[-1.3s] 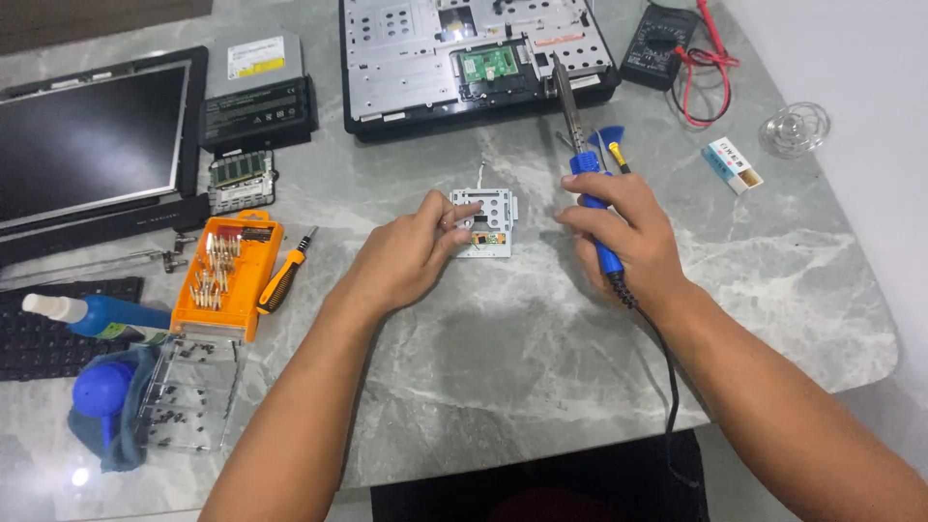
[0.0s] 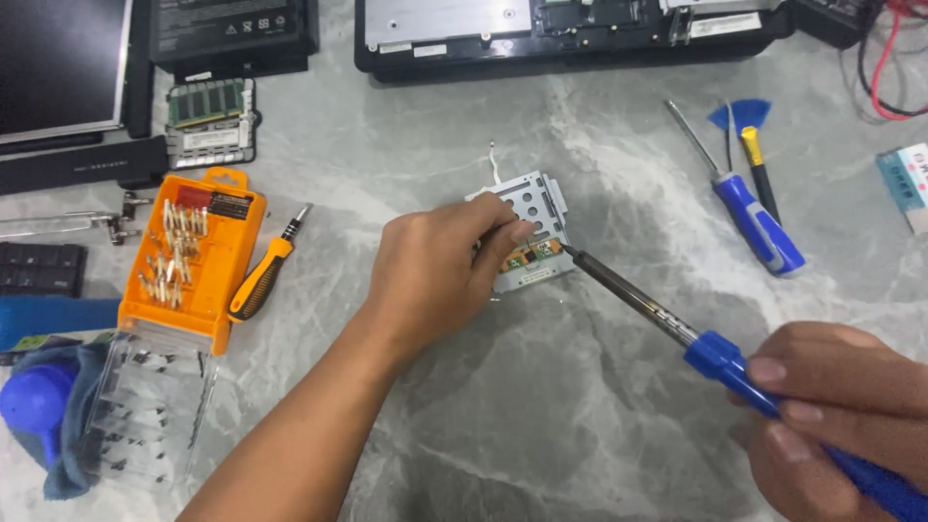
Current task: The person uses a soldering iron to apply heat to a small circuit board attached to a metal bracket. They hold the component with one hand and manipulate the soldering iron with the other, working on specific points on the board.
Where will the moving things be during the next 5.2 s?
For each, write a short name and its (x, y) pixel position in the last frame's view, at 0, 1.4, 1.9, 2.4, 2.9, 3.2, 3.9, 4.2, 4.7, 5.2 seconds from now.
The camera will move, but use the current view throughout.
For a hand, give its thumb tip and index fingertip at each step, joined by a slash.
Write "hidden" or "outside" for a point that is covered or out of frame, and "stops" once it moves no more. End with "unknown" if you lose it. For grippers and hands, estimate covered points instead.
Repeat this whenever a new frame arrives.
perforated metal bracket with small circuit board: (525, 232) (514, 233) stops
left hand: (518, 225)/(498, 243) (530, 229)/(516, 243) (525, 230)/(511, 240) (530, 230)/(516, 244) (532, 230)/(517, 245) (535, 231)/(517, 244) (534, 232)/(512, 249) (538, 234)/(506, 251) (535, 235)/(510, 246) (539, 236)/(513, 245)
right hand: (777, 424)/(802, 418) (754, 424)/(741, 366) (759, 427)/(757, 374) (756, 423)/(749, 365) (751, 413)/(749, 392) (758, 413)/(750, 361) (755, 417)/(753, 378) (768, 405)/(768, 405) (753, 397)/(749, 391) (773, 405)/(784, 401)

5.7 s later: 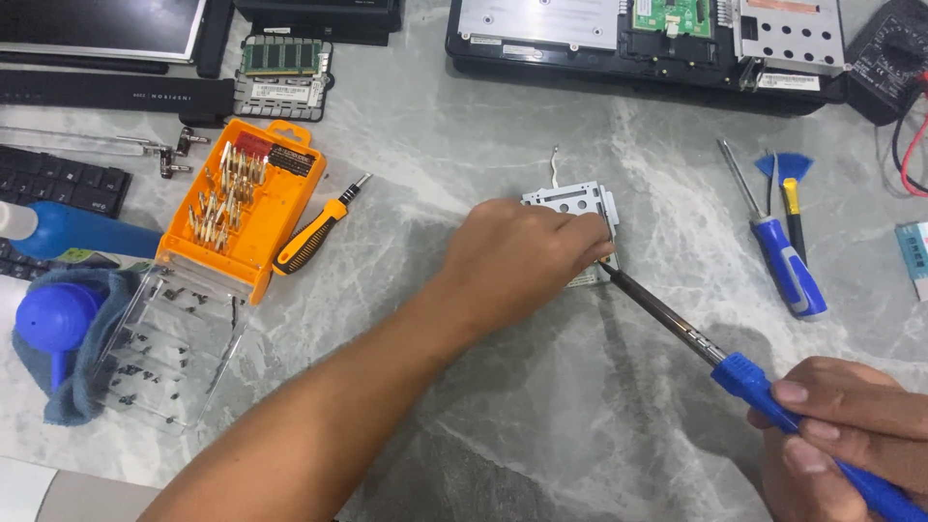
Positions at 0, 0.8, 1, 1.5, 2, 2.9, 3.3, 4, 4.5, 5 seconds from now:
blue-handled soldering iron: (740, 377) (743, 370) (741, 373) (760, 366) (802, 364) (707, 457) (682, 458) (677, 452) stops
perforated metal bracket with small circuit board: (571, 233) (573, 233) (573, 233) (576, 234) (579, 250) (588, 268) stops
left hand: (603, 241)/(576, 246) (603, 238)/(574, 243) (600, 237)/(571, 240) (575, 215)/(555, 226) (521, 311)/(542, 260) (569, 324)/(582, 214) (569, 329)/(584, 218) stops
right hand: (798, 433)/(813, 427) (804, 429)/(807, 425) (789, 424)/(796, 445) (817, 416)/(824, 435) (845, 403)/(860, 412) outside outside/(684, 521) stops

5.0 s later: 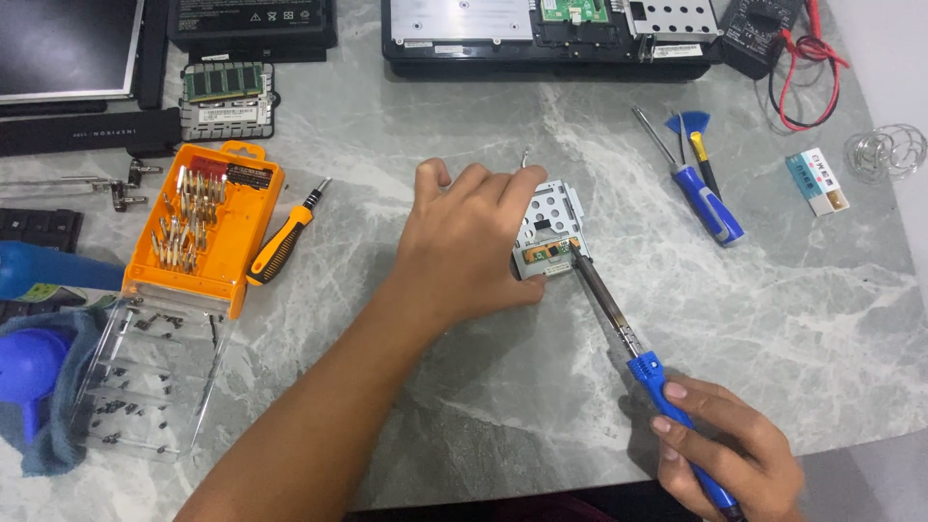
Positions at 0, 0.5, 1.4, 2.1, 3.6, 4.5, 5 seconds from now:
blue-handled soldering iron: (648, 371) (648, 372) (654, 372) (663, 373) stops
right hand: (667, 439)/(660, 425) (664, 435)/(662, 427) (676, 434)/(670, 428) (685, 442)/(678, 430) (692, 438)/(681, 433) (687, 439)/(678, 431) (690, 446)/(678, 437)

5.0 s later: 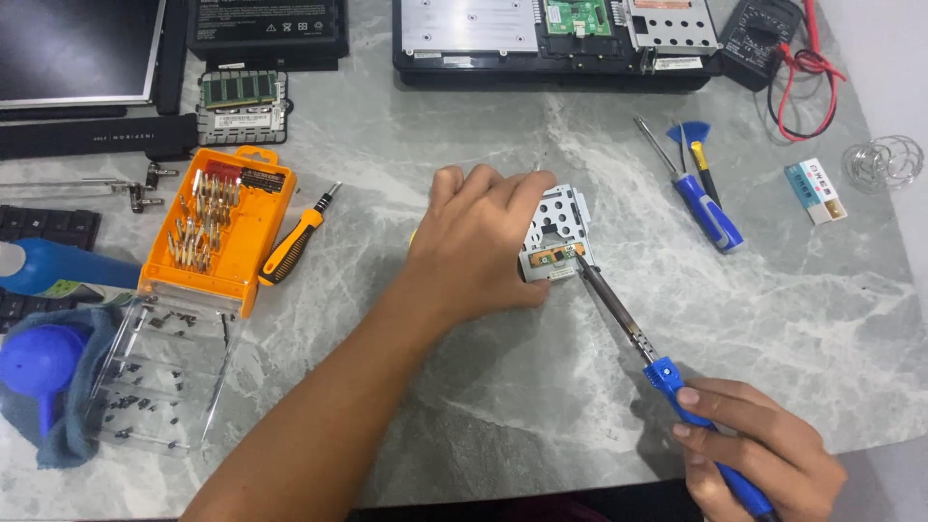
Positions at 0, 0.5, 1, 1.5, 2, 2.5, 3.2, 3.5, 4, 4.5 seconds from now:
blue-handled soldering iron: (664, 377) (702, 384) (738, 381) (809, 370) outside outside outside outside outside outside
perforated metal bracket with small circuit board: (554, 233) (555, 231) (561, 228) (586, 185) (712, 402) outside outside outside outside outside
left hand: (541, 286)/(545, 189) (543, 288)/(549, 192) (545, 289)/(568, 190) (590, 228)/(574, 134) (701, 447)/(651, 308) outside outside outside outside outside
right hand: (689, 446)/(677, 437) (726, 454)/(714, 440) (777, 450)/(768, 439) (845, 446)/(849, 431) outside outside outside outside outside outside

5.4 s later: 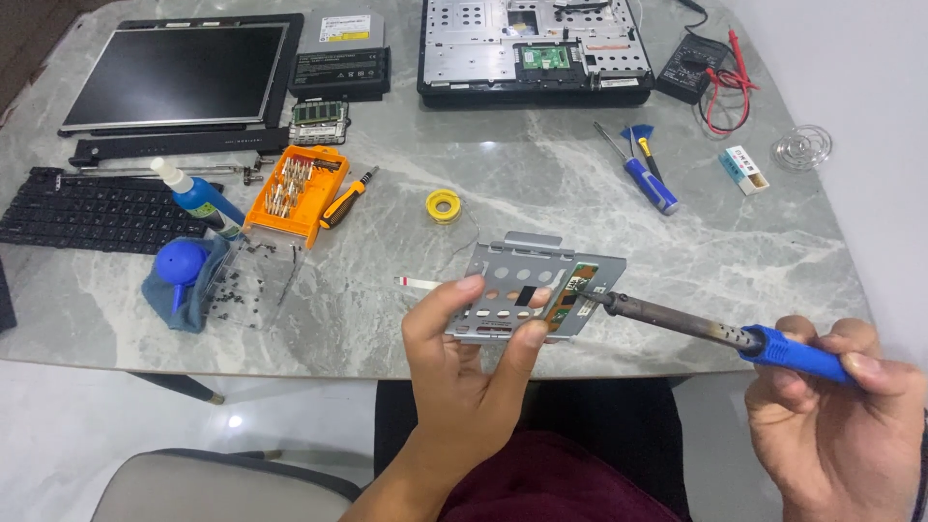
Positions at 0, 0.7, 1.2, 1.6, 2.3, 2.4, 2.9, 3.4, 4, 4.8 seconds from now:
left hand: (536, 330)/(483, 290) (538, 336)/(488, 289) (541, 334)/(488, 288) (539, 334)/(486, 288) (539, 331)/(487, 275) (540, 331)/(487, 275) (538, 334)/(489, 280) (538, 328)/(489, 258) stops
right hand: (847, 360)/(833, 356) (851, 363)/(840, 359) (855, 371)/(842, 363) (865, 372)/(849, 364) (870, 370)/(862, 366) (870, 373)/(859, 362) (871, 375)/(861, 368) (873, 377)/(864, 369) (879, 382)/(863, 375) (864, 375)/(848, 368)

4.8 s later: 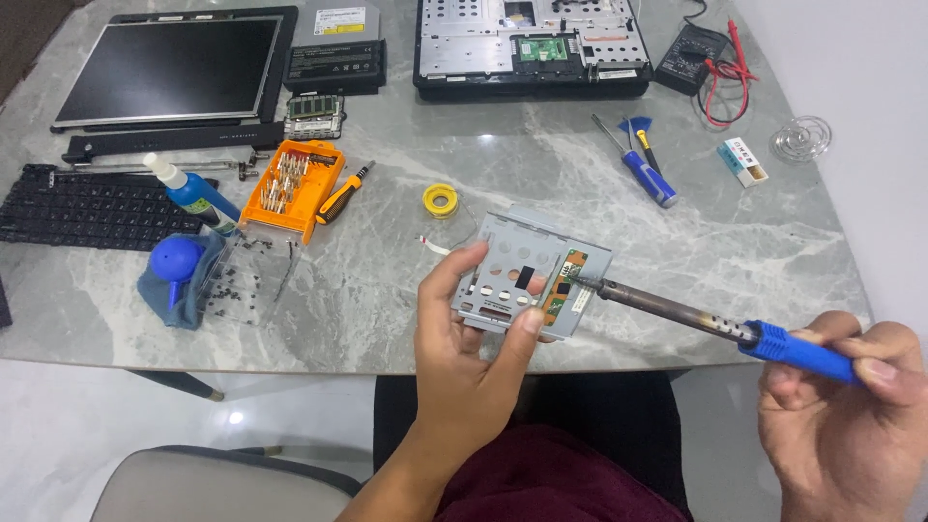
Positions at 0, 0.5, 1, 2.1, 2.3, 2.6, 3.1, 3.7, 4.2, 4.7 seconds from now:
blue-handled soldering iron: (754, 339) (739, 329) (727, 301) (726, 323) (735, 328) (760, 343) (737, 382) (735, 386) (745, 366) (743, 302)
perforated metal bracket with small circuit board: (529, 274) (527, 268) (523, 226) (513, 229) (515, 226) (523, 233) (532, 242) (532, 243) (542, 226) (555, 202)
left hand: (535, 318)/(487, 251) (530, 304)/(489, 240) (520, 259)/(431, 195) (513, 254)/(481, 217) (512, 251)/(480, 215) (514, 250)/(502, 216) (524, 261)/(514, 228) (526, 262)/(516, 226) (535, 241)/(525, 207) (543, 206)/(541, 167)
right hand: (864, 367)/(848, 360) (840, 358)/(826, 347) (786, 332)/(802, 322) (781, 360)/(808, 358) (794, 368)/(818, 359) (821, 402)/(851, 391) (789, 439)/(816, 447) (781, 449)/(803, 459) (777, 432)/(807, 444) (761, 335)/(786, 349)

